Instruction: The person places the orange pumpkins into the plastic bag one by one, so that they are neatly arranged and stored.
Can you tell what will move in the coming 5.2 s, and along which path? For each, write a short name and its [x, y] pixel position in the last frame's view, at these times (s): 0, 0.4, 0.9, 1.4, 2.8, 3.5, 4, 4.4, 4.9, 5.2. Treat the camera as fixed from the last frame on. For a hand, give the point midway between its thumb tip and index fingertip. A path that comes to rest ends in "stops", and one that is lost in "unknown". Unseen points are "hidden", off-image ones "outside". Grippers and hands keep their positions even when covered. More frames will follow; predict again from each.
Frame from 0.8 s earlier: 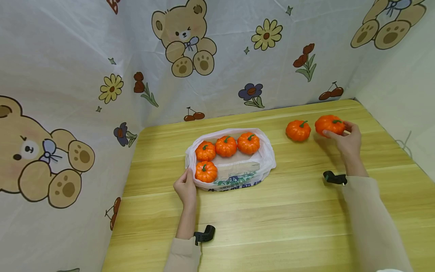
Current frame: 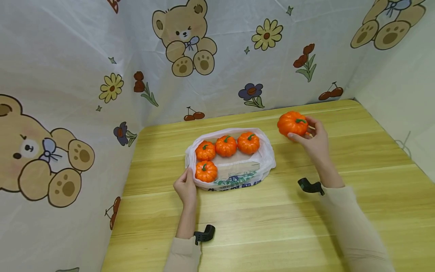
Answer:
small orange pumpkin: [292, 125] [260, 140] [236, 159] [229, 167] stops
right hand: [301, 125] [268, 140] [243, 159] [235, 166] [254, 150] [313, 117] [310, 126] [306, 128] stops

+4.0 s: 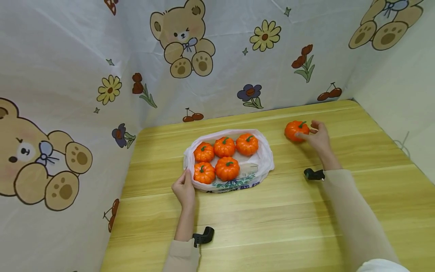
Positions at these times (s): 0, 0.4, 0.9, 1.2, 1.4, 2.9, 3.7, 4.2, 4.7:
small orange pumpkin: [296, 131] [297, 131] [298, 131] [296, 128] [289, 129] [251, 161] stops
left hand: [190, 170] [190, 169] [190, 169] [191, 169] [191, 169] [191, 169] [191, 169] [190, 168] [179, 161]
right hand: [308, 126] [305, 129] [307, 128] [304, 126] [297, 128] [258, 160] [256, 161] [259, 161] [285, 145]

